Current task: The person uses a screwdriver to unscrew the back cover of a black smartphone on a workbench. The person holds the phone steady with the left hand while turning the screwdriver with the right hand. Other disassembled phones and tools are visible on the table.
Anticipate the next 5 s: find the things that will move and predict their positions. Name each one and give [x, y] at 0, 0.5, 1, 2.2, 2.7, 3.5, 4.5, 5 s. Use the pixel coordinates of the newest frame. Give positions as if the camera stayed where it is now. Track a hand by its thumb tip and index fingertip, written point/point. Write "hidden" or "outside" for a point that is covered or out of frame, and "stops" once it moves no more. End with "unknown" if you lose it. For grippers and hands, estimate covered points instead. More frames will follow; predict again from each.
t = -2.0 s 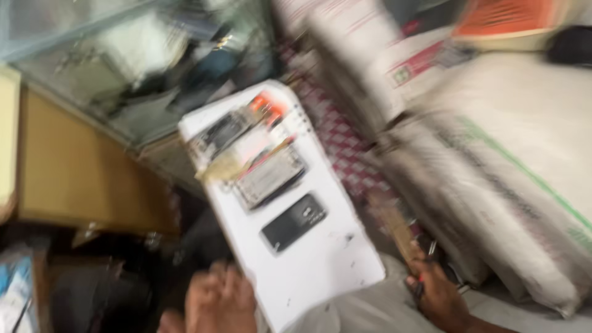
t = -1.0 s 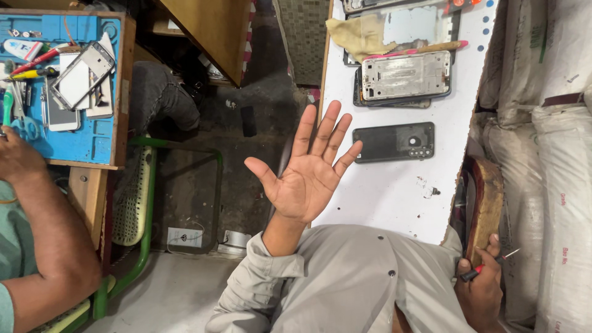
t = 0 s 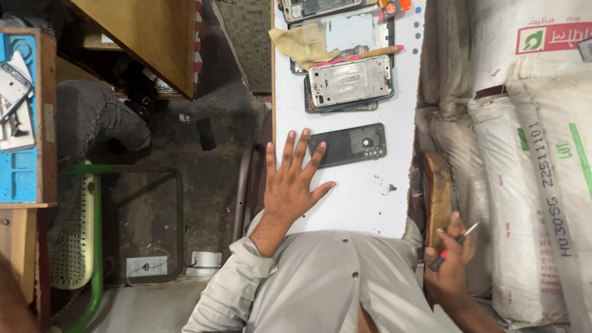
red and black screwdriver: [446, 252] hidden hidden [374, 168] [378, 165] [369, 174] [366, 166] [368, 167]
left hand: [335, 184]/[324, 143] [315, 170]/[317, 141] [316, 172]/[317, 144] [335, 170]/[334, 137] stops
right hand: [432, 247]/[445, 231] [533, 306]/[579, 298] [552, 286]/[577, 261] [365, 164]/[368, 152] [367, 162]/[366, 150] [360, 167]/[360, 157] [355, 164]/[355, 151] [357, 162]/[357, 150]

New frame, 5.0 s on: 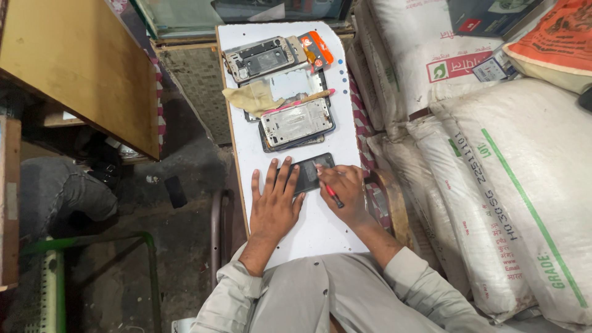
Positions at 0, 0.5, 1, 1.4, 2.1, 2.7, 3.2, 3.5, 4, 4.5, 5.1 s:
red and black screwdriver: [329, 190] [331, 189] [330, 193] [329, 201] [328, 202] [335, 193] [336, 198] [336, 195] [337, 195] [337, 191] [338, 183]
left hand: [303, 195]/[296, 167] [303, 194]/[291, 166] [303, 194]/[292, 167] [304, 195]/[293, 167] [305, 196]/[295, 168] [304, 196]/[293, 168] [304, 195]/[292, 168] [303, 195]/[291, 167] [305, 196]/[293, 167] [312, 191]/[294, 168] [314, 167]/[305, 154]
right hand: [320, 187]/[317, 176] [322, 189]/[315, 180] [322, 191]/[314, 180] [321, 192]/[312, 183] [322, 193]/[313, 184] [326, 191]/[318, 180] [328, 194]/[320, 185] [330, 191]/[322, 181] [331, 190]/[323, 179] [329, 187]/[327, 172] [325, 185]/[331, 159]

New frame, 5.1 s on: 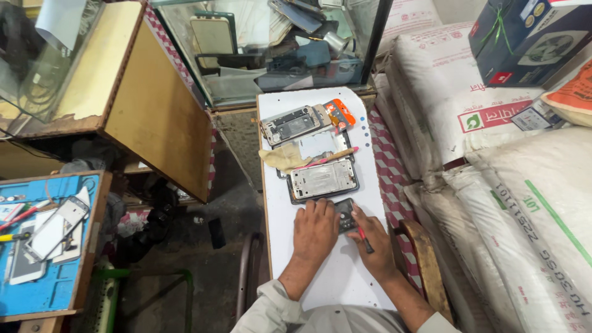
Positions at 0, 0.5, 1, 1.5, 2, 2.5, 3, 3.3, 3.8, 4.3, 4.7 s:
red and black screwdriver: [362, 233] [363, 233] [366, 237] [361, 240] [353, 244] [365, 238] [366, 238] [362, 242] [364, 241] [361, 238] [356, 240]
stack of disassembled phone frames: [321, 173] [322, 164] [320, 157] stops
left hand: [340, 215]/[331, 203] [343, 203]/[333, 187] [340, 204]/[332, 182] [342, 242]/[325, 193] stops
right hand: [350, 234]/[355, 209] [350, 233]/[354, 217] [352, 237]/[355, 221] [350, 235]/[349, 224] [348, 236]/[346, 225] [356, 234]/[352, 222] [357, 233]/[353, 222] [355, 235]/[350, 220] [354, 235]/[349, 223] [351, 238]/[345, 225] [343, 238]/[339, 225]

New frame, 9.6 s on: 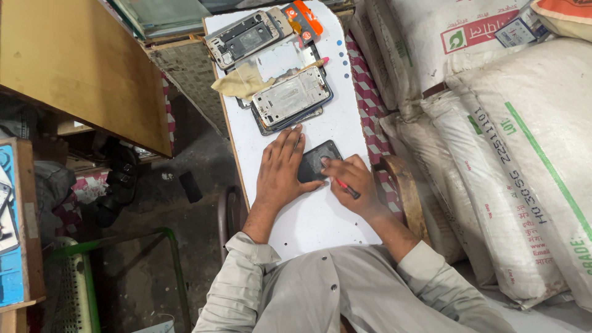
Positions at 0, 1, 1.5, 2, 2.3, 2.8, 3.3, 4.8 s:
right hand: [333, 181]/[325, 172] [337, 184]/[329, 177] [337, 182]/[329, 176] [338, 182]/[330, 174] [341, 179]/[334, 174] [342, 176]/[336, 171] [342, 174]/[336, 169] [340, 173]/[334, 167]

